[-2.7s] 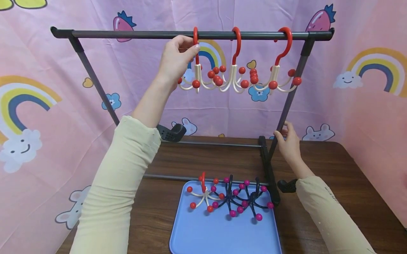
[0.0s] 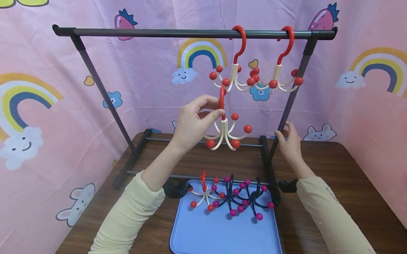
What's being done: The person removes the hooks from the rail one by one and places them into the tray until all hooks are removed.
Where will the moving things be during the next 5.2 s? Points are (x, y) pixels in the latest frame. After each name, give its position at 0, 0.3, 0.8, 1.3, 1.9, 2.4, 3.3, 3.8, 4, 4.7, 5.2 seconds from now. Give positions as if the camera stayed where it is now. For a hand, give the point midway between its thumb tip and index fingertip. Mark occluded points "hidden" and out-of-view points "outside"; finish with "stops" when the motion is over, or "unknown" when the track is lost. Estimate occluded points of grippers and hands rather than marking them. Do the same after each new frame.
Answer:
red and cream multi-prong hook: (225, 125) (234, 140) (245, 164) (252, 184) (253, 200) (257, 213) (256, 222) (256, 225) stops
left hand: (217, 110) (229, 126) (242, 154) (248, 175) (251, 191) (253, 206) (252, 215) (254, 220) (255, 218) (256, 224) (248, 197)

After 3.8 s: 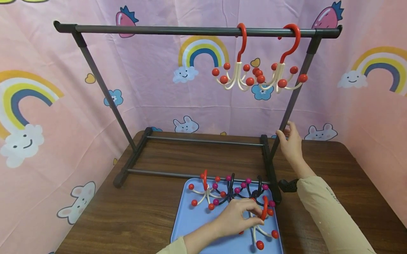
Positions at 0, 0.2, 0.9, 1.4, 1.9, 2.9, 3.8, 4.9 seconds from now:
red and cream multi-prong hook: (238, 66) (238, 66) (238, 66) (238, 66) (238, 66) (239, 68) (236, 61) (221, 87)
left hand: (256, 219) (257, 217) (258, 223) (250, 197) (231, 137) (237, 51) (232, 40) (215, 70)

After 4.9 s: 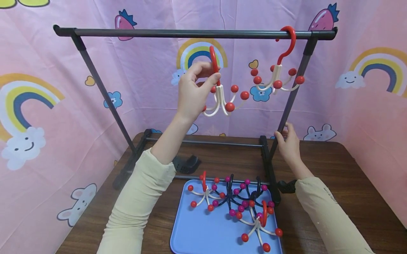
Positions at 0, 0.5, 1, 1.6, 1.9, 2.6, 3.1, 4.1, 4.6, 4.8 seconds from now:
red and cream multi-prong hook: (219, 89) (220, 124) (227, 154) (234, 189) (234, 200) (232, 215) (230, 220) (230, 226) stops
left hand: (213, 72) (214, 111) (222, 144) (231, 179) (230, 191) (227, 208) (225, 213) (226, 226) (223, 223) (218, 214)

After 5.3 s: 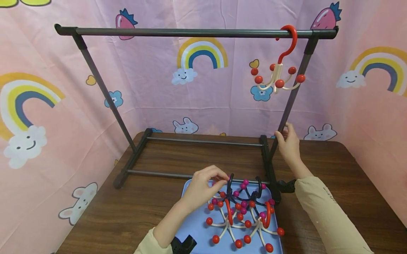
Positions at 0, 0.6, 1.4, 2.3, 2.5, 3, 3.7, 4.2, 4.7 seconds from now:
red and cream multi-prong hook: (279, 68) (279, 68) (279, 68) (280, 69) (279, 68) (267, 56) (244, 71) (234, 107) (222, 132)
left hand: (222, 181) (232, 128) (260, 71) (285, 52) (279, 51) (264, 39) (239, 52) (226, 91) (215, 119)

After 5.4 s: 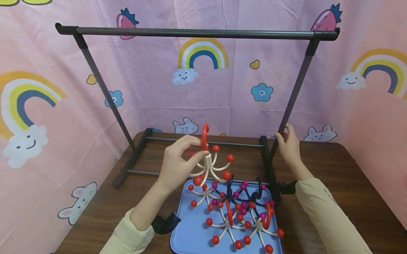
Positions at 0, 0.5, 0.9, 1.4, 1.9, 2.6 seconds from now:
red and cream multi-prong hook: (207, 158) (203, 179) (200, 199) (199, 211) (198, 214) (199, 219)
left hand: (201, 150) (198, 174) (193, 193) (193, 206) (191, 210) (191, 218)

